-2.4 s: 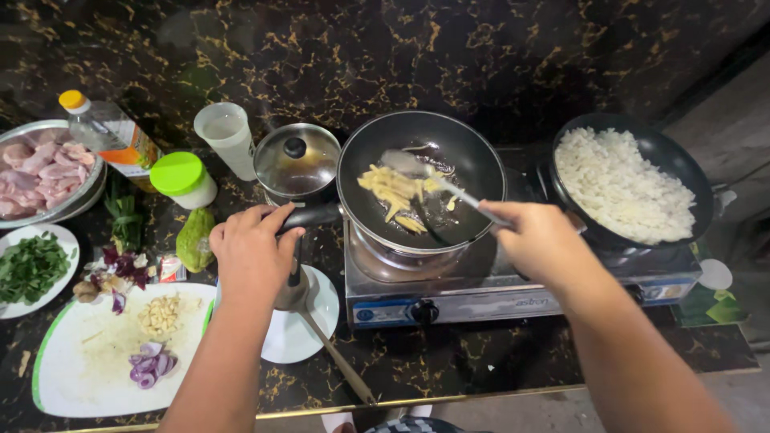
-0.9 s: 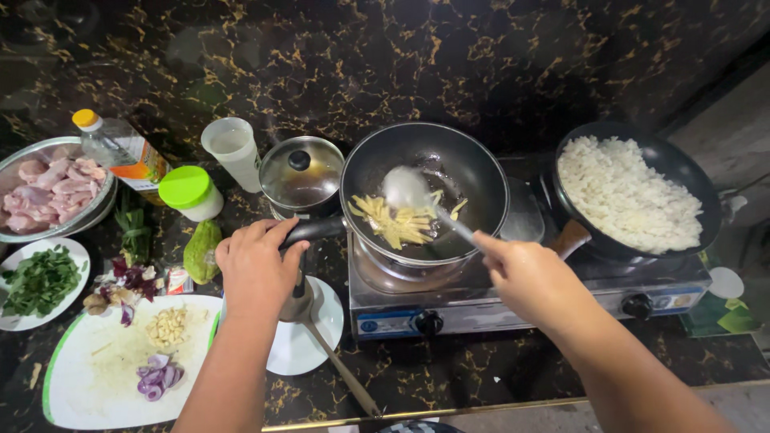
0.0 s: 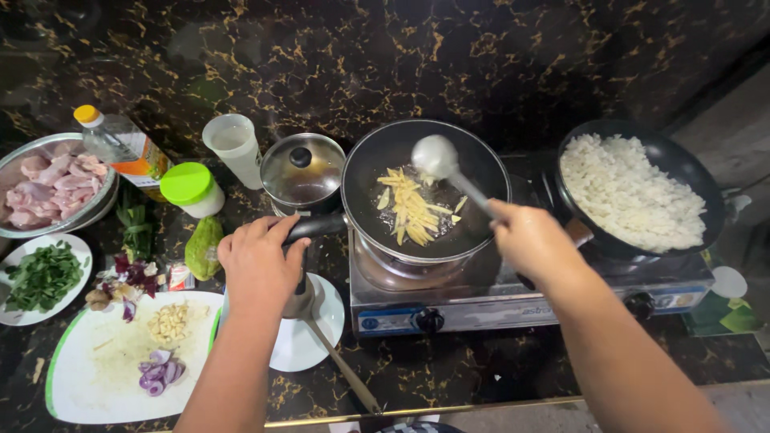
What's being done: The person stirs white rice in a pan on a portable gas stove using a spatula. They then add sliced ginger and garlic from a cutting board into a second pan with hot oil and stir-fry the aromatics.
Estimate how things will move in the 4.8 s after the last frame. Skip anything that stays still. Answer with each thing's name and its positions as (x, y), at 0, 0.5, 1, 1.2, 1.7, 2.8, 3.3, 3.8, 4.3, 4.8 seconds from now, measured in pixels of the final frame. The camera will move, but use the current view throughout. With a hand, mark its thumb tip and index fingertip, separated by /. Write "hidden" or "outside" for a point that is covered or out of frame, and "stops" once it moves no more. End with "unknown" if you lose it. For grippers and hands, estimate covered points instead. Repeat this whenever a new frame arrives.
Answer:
light grey serving spoon: (463, 184) (448, 225) (473, 195) (470, 180) (433, 220) (455, 203) (486, 218) (455, 190) (471, 187) (458, 207)
right hand: (497, 224)/(489, 202) (520, 267)/(501, 241) (525, 238)/(515, 216) (505, 222)/(500, 199) (487, 260)/(473, 234) (501, 249)/(484, 219) (566, 263)/(542, 232) (510, 235)/(491, 212) (525, 234)/(506, 209) (523, 255)/(500, 228)

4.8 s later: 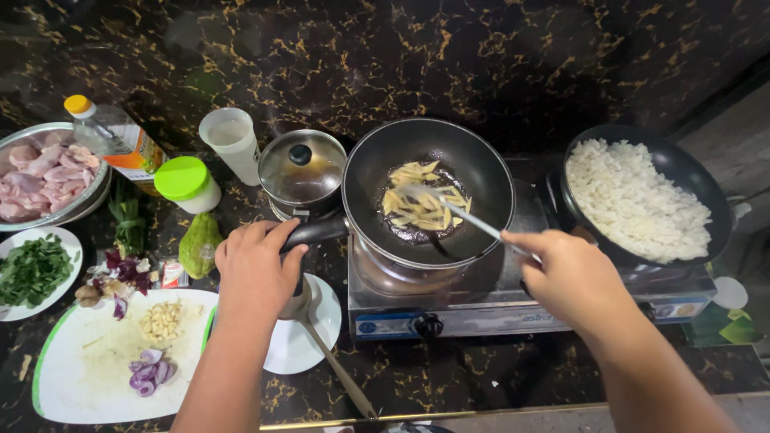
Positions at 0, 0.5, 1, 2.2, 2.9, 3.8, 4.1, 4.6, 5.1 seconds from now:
light grey serving spoon: (461, 213) (465, 188) (455, 208) (459, 201) (460, 204) (450, 216) (452, 207) (448, 216) (460, 206)
right hand: (526, 264)/(503, 236) (518, 244)/(506, 217) (521, 261)/(499, 231) (517, 252)/(502, 223) (509, 256)/(500, 232) (505, 268)/(495, 241) (508, 266)/(496, 238) (510, 273)/(487, 238) (515, 260)/(499, 232)

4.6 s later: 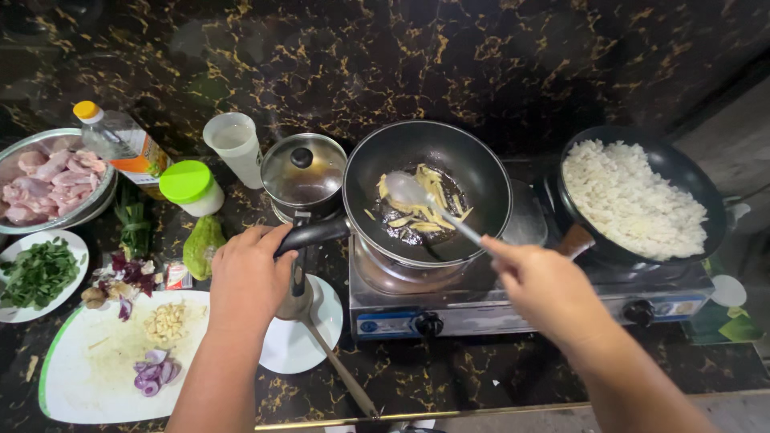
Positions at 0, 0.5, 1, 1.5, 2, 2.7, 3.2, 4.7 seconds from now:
light grey serving spoon: (445, 215) (457, 205) (474, 180) (452, 210) (472, 217) (430, 204) (445, 220) (474, 222)
right hand: (507, 271)/(484, 237) (511, 257)/(495, 230) (508, 222)/(505, 202) (512, 267)/(499, 242) (517, 269)/(511, 245) (477, 249)/(469, 226) (497, 266)/(481, 232) (536, 264)/(522, 237)

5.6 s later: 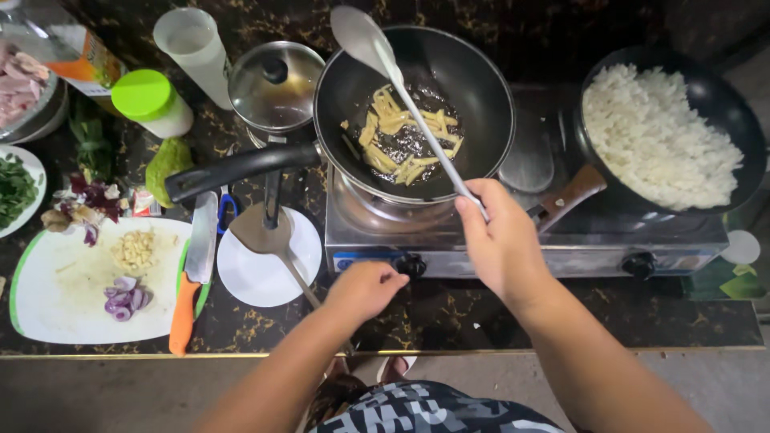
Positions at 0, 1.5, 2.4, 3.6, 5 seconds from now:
light grey serving spoon: (415, 114) (262, 286) (253, 291) (276, 293) (285, 282)
brown spatula: (296, 274) (296, 274) (296, 274) (329, 277) outside
black frying pan with wooden handle: (671, 132) (671, 132) (671, 132) (671, 132) (630, 112)
left hand: (407, 281)/(395, 287) (261, 372)/(269, 384) (272, 347)/(278, 351) (279, 312)/(277, 328) (608, 215)/(620, 190)
right hand: (462, 201)/(465, 191) (305, 333)/(309, 332) (300, 337)/(309, 335) (360, 332)/(375, 322) outside

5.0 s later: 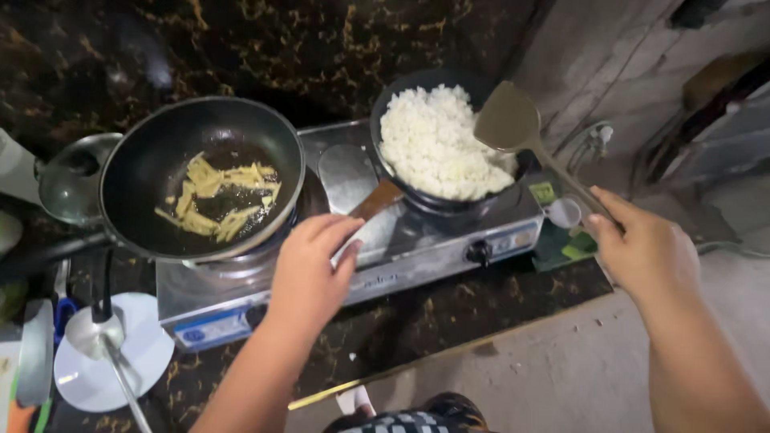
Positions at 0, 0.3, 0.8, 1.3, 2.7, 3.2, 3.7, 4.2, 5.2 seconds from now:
brown spatula: (553, 166) (542, 114) (480, 126) (505, 142) (500, 129) (498, 120) (513, 114) (513, 111) (459, 117)
black frying pan with wooden handle: (448, 138) (452, 131) (468, 133) (467, 128) (463, 131) stops
left hand: (357, 247)/(356, 224) (373, 225)/(370, 195) (391, 220)/(384, 201) (391, 217)/(385, 195) (387, 219)/(379, 200) stops
right hand: (592, 222)/(601, 193) (579, 151)/(574, 129) (529, 135)/(517, 121) (581, 161)/(549, 139) (586, 149)/(554, 136) (591, 121)/(547, 116) (610, 120)/(569, 111) (608, 108)/(564, 101) (546, 102)/(500, 102)

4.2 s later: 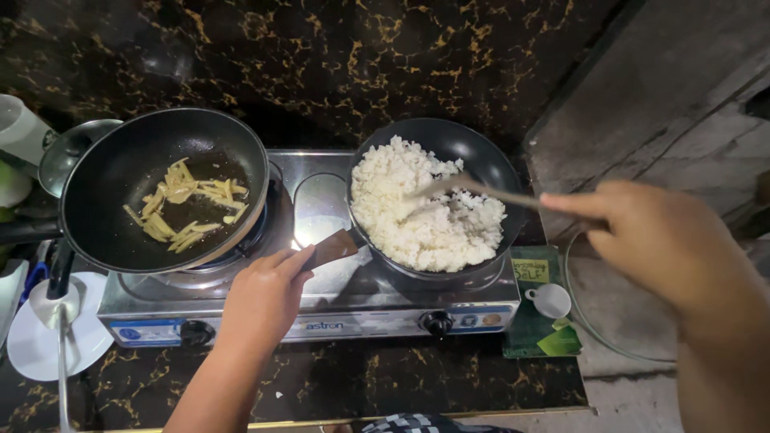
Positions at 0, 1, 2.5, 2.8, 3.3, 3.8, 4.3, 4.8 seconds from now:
brown spatula: (493, 192) (432, 182) (515, 193) (469, 201) (480, 205) (483, 221) (488, 200) (507, 200)
right hand: (595, 229)/(549, 203) (522, 200)/(471, 183) (546, 239)/(549, 218) (506, 247)/(500, 220) (528, 271)/(520, 239) (544, 287)/(533, 255) (539, 259)/(528, 229) (581, 238)/(553, 230)

